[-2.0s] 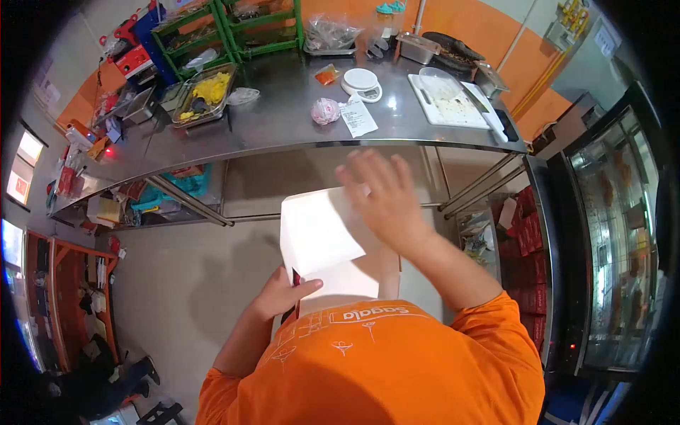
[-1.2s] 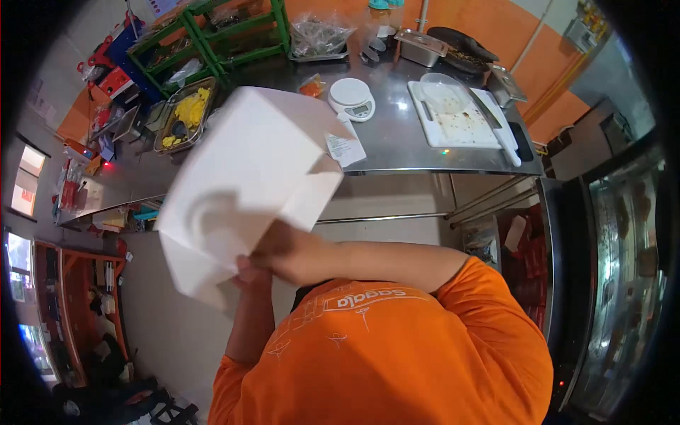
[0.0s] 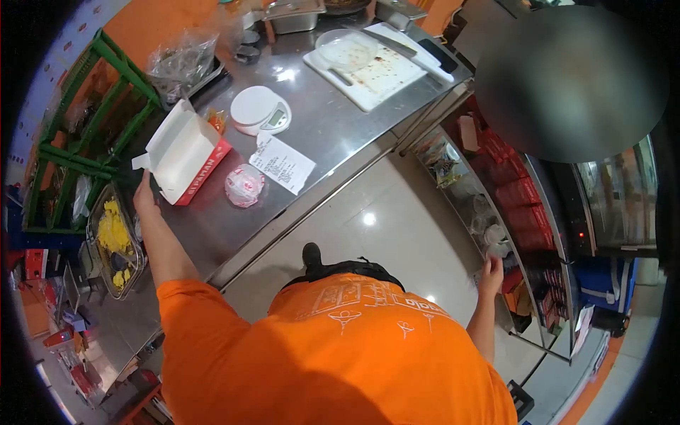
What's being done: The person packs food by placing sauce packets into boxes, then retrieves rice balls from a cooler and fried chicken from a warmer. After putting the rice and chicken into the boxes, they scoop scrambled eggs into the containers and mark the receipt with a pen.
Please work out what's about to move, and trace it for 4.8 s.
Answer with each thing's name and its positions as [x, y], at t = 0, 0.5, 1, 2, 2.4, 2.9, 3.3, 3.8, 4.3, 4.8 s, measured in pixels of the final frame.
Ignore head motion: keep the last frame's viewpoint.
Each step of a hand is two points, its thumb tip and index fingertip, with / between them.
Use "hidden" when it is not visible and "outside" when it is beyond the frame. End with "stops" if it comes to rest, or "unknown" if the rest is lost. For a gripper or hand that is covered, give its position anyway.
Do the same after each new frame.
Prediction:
red and white takeaway box: hidden hidden hidden [568, 244] [549, 272] [560, 308] [531, 283] [429, 355] [333, 282] [181, 311]
left hand: [145, 170]/[149, 175] [504, 230]/[504, 216] [536, 287]/[535, 285] [567, 245]/[572, 242] [547, 272]/[547, 270] [562, 297]/[572, 286] [527, 267]/[517, 256] [398, 372]/[390, 344] [302, 305]/[285, 293] [238, 378]/[215, 354]
right hand: [489, 263]/[490, 258] [476, 378]/[475, 377] [492, 331]/[490, 329] [486, 297]/[484, 297] [493, 311]/[489, 310] [557, 318]/[562, 310] [530, 305]/[541, 292] [457, 339]/[450, 328] [335, 290]/[317, 287] [232, 328]/[211, 330]

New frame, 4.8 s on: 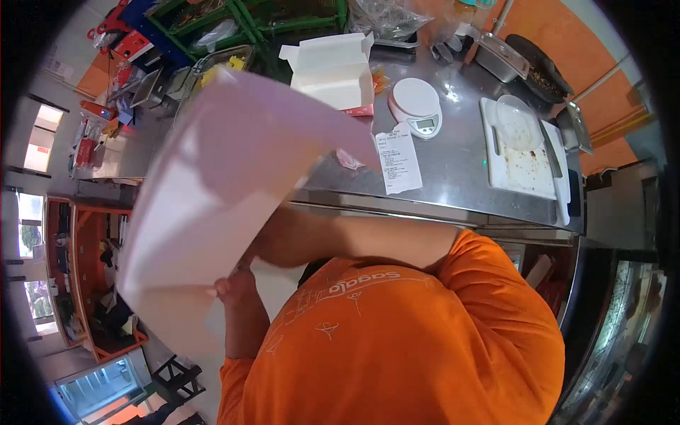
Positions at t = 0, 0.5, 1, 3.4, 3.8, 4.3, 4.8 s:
red and white takeaway box: [223, 191] [244, 152] [271, 129] hidden hidden hidden [270, 123]
left hand: [211, 279]/[214, 245] [210, 155]/[229, 153] [238, 137]/[228, 128] [149, 259]/[147, 260] [145, 246]/[142, 246] [143, 250]/[139, 247] [130, 158]/[129, 144]
right hand: [250, 244]/[232, 229] [279, 213]/[261, 193] [297, 176]/[290, 165] outside outside outside [126, 69]/[128, 68]

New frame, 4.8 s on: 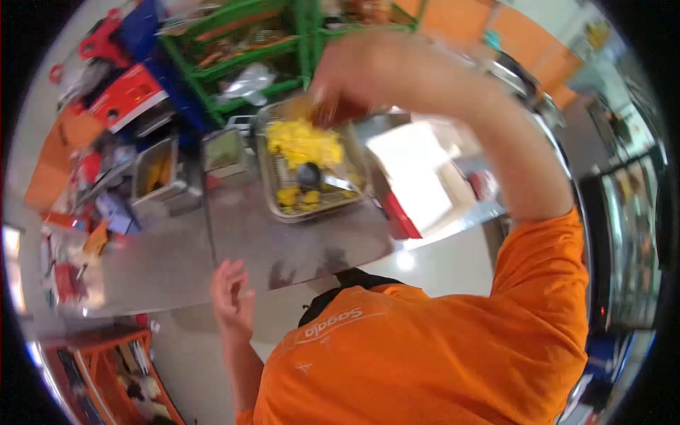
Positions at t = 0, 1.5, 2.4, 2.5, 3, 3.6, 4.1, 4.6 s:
clear packet of red-brown sauce: [324, 109] [508, 212] [498, 231] [500, 229] [509, 224] [507, 223] [511, 223] [507, 150]
clear packet of red-brown sauce: [338, 109] [490, 158] stops
left hand: [250, 286]/[229, 263] [536, 206]/[526, 194] [522, 223]/[518, 223] [523, 221]/[519, 221] [528, 217]/[523, 216] [528, 215]/[525, 214] [531, 215]/[526, 214] [525, 145]/[519, 142]
right hand: [340, 98]/[330, 97] [531, 225]/[517, 214] [513, 221]/[509, 227] [518, 220]/[514, 224] [527, 217]/[521, 216] [524, 226]/[518, 223] [532, 219]/[526, 217] [534, 199]/[525, 195]

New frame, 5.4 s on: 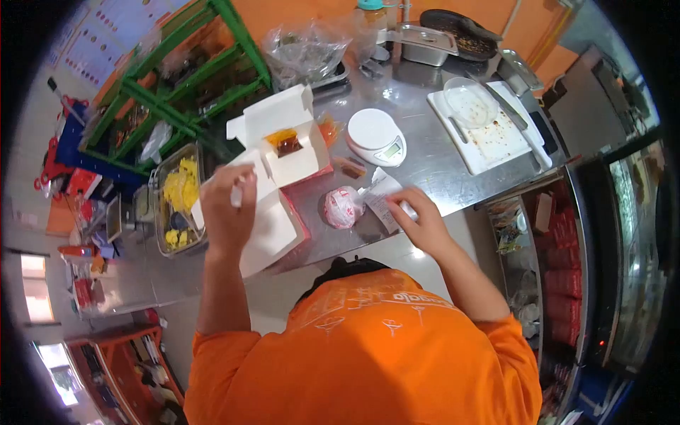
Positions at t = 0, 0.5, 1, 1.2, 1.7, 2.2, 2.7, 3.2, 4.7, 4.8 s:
clear packet of red-brown sauce: [350, 167] [310, 199] [342, 250] [340, 262] [344, 261] [317, 242] [289, 221] [200, 271] [147, 227] [147, 227]
clear packet of red-brown sauce: hidden hidden hidden hidden hidden hidden hidden hidden [99, 95] [87, 103]
left hand: [254, 176]/[251, 168] [292, 235]/[277, 197] [333, 258]/[334, 248] [331, 262]/[331, 254] [326, 266]/[326, 261] [347, 261]/[344, 249] [261, 232]/[263, 225] [148, 288]/[150, 280] [132, 281]/[127, 274] [127, 278]/[121, 270]
right hand: [392, 208]/[391, 199] [305, 205]/[306, 198] [348, 265]/[336, 261] [350, 276]/[340, 273] [356, 261]/[344, 263] [352, 243]/[330, 246] [290, 209]/[277, 216] [169, 274]/[165, 280] [95, 85]/[100, 81] [81, 93]/[85, 88]

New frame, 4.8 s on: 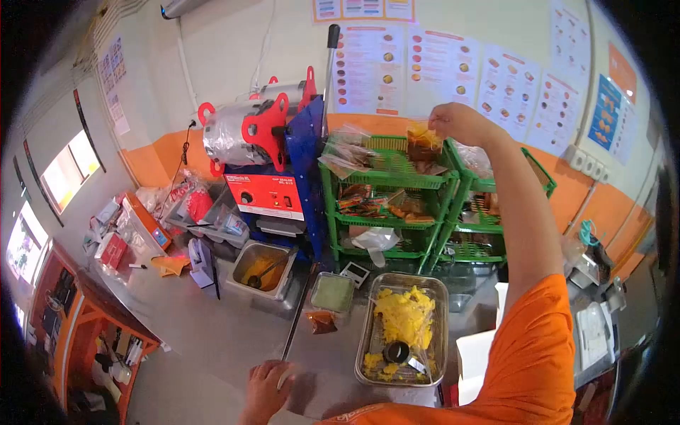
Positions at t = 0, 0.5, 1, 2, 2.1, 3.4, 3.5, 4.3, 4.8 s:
clear packet of red-brown sauce: [424, 145] [440, 399] outside [513, 387] [505, 383] hidden hidden hidden hidden
left hand: [293, 379]/[289, 365] [418, 417]/[429, 396] outside/[487, 415] [468, 422]/[461, 405] [461, 423]/[454, 407] unknown
right hand: [435, 125]/[435, 126] [464, 397]/[458, 390] outside [522, 385]/[518, 382] [513, 380]/[510, 377] unknown

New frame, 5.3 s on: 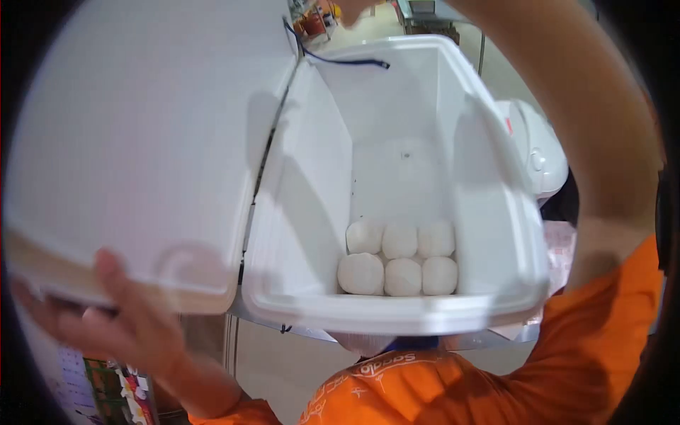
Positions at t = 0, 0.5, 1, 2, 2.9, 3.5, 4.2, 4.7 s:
blue cooler lid: [149, 149] [108, 202] [108, 202] [108, 202] [108, 202] [28, 264] [357, 163] hidden
rice ball wrapped in white paper: [360, 273] [356, 273] [358, 260] [230, 400] [215, 392] outside outside outside
rice ball wrapped in white paper: hidden hidden hidden hidden [337, 237] [239, 416] outside outside
left hand: [96, 247]/[31, 269] [122, 307]/[56, 333] [231, 372]/[156, 330] [221, 413]/[217, 393] [223, 398]/[212, 377] outside/[226, 389] outside outside
right hand: [335, 15]/[344, 2] [361, 282]/[362, 257] [368, 275]/[355, 253] [363, 293]/[352, 277] [346, 253]/[322, 219] outside/[101, 419] [615, 238]/[615, 180] outside

